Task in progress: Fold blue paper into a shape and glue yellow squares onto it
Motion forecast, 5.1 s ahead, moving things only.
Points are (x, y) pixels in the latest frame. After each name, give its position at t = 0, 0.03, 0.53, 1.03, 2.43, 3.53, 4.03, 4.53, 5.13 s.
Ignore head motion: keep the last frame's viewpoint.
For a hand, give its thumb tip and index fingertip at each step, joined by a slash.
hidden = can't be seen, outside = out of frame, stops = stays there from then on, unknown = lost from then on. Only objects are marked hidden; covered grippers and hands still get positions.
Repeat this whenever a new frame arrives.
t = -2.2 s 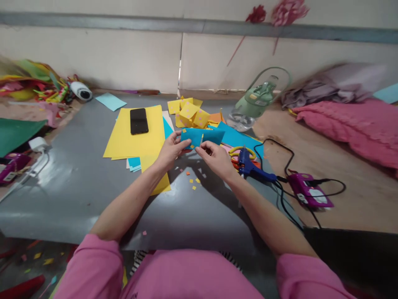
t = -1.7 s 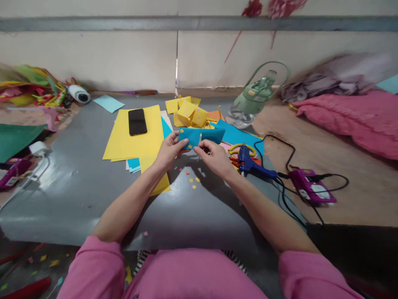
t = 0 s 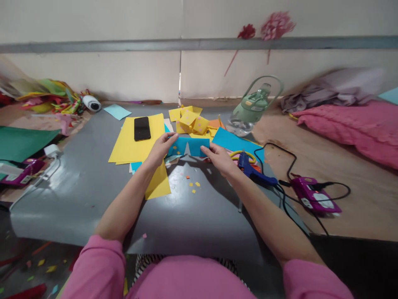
folded blue paper shape: (188, 147) (188, 149) (185, 155) (187, 156) stops
blue hot glue gun: (249, 169) (249, 169) (249, 169) hidden (205, 160) stops
left hand: (179, 133)/(177, 135) (179, 134)/(177, 134) (175, 137)/(174, 142) (178, 140)/(182, 144) (183, 148)/(185, 149) stops
right hand: (198, 145)/(200, 150) (197, 146)/(199, 151) (211, 160)/(209, 162) unknown

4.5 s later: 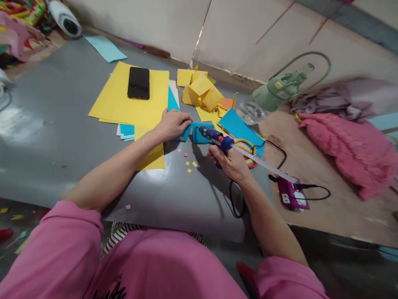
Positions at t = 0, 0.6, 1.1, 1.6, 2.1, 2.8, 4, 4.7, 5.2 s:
folded blue paper shape: (192, 133) (193, 133) (193, 132) (193, 133) (194, 133) (196, 134) (203, 131) stops
blue hot glue gun: (219, 140) (219, 139) (218, 141) (250, 147) (250, 162) stops
small yellow paper square: (187, 163) (187, 163) (187, 163) (187, 163) (187, 163) (188, 163) (208, 143) stops
left hand: (189, 120)/(190, 125) (189, 121)/(191, 125) (189, 121)/(191, 125) (190, 121)/(192, 125) (190, 122)/(192, 125) (191, 122)/(193, 125) (208, 143)/(205, 144) stops
right hand: (209, 144)/(210, 156) (209, 144)/(209, 156) (209, 145)/(210, 156) (237, 159)/(245, 155) (225, 159)/(223, 159) (191, 161)/(193, 164) (207, 140)/(211, 146) (209, 143)/(203, 143) (211, 143)/(210, 146)

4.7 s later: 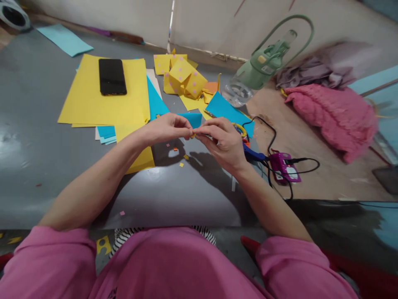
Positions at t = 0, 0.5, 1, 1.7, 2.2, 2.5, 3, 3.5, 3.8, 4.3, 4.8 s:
folded blue paper shape: (188, 120) (188, 120) (188, 120) (188, 120) (188, 120) (188, 120) (177, 126) (175, 126) (176, 126) (182, 124) (182, 124)
small yellow paper square: (193, 134) (195, 132) (197, 134) (201, 134) (188, 121) (193, 115) (184, 118) stops
small yellow paper square: hidden hidden hidden (196, 135) (180, 113) (175, 104) (178, 114) (179, 115) (179, 114) (183, 111) (192, 125)
left hand: (192, 134)/(191, 138) (195, 135)/(193, 137) (196, 137)/(194, 139) (196, 134)/(194, 137) (178, 112)/(178, 115) (174, 106)/(174, 108) (178, 117)/(176, 119) (178, 117)/(178, 119) (178, 114)/(177, 117) (181, 113)/(183, 116) (189, 122)/(187, 126)
right hand: (197, 132)/(190, 133) (199, 132)/(198, 135) (197, 133)/(199, 137) (201, 133)/(203, 136) (191, 119)/(193, 124) (194, 114)/(194, 120) (186, 116)/(188, 126) (186, 118)/(187, 126) (191, 115)/(188, 118) (187, 129)/(191, 132) (219, 149)/(214, 145)

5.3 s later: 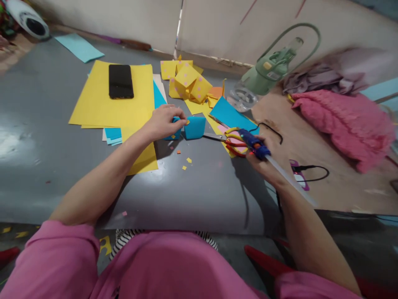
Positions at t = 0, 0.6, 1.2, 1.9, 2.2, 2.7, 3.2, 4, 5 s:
blue hot glue gun: (255, 145) (237, 141) (218, 140) (216, 139) (217, 139) (216, 138) (216, 138) (215, 139) hidden
small yellow paper square: (187, 121) (191, 122) (181, 111) (181, 112) (183, 119) stops
left hand: (186, 120)/(185, 123) (188, 120)/(187, 124) (180, 111)/(179, 115) (180, 112)/(180, 116) (181, 117)/(180, 122) (182, 121)/(181, 126) (182, 121)/(180, 126) (182, 121)/(180, 126) (182, 119)/(182, 122)
right hand: (244, 149)/(244, 138) (224, 147)/(222, 141) (208, 145)/(211, 151) (202, 143)/(205, 146) (204, 143)/(205, 145) (204, 142)/(204, 146) (205, 144)/(204, 147) (205, 144)/(215, 148) unknown

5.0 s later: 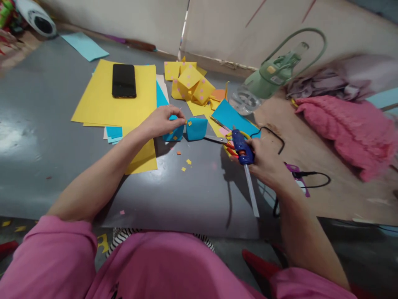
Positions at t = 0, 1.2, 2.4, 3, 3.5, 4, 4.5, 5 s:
blue hot glue gun: hidden (258, 162) hidden (240, 151) (229, 144) (221, 141) (218, 141) (216, 140)
small yellow paper square: (185, 121) (198, 130) (188, 128) stops
left hand: (184, 121)/(183, 124) (186, 118)/(187, 114) (176, 111)/(183, 113) (175, 102)/(177, 106) (186, 120)/(183, 118) (185, 119)/(183, 122) (179, 116)/(178, 121) (178, 116)/(179, 120)

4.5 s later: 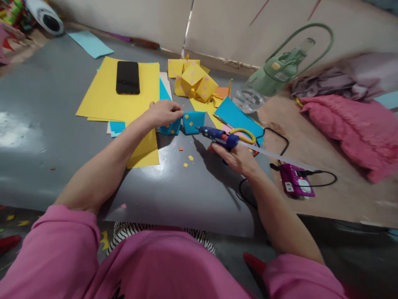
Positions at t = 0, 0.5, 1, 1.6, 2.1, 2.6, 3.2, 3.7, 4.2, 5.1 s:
blue hot glue gun: (221, 137) (219, 137) (218, 138) (218, 139) (219, 138) (218, 138) (235, 143) (246, 147) stops
small yellow paper square: (185, 165) (185, 165) (185, 165) (185, 165) (185, 165) (185, 165) (185, 165) (185, 165) (185, 165) (199, 154)

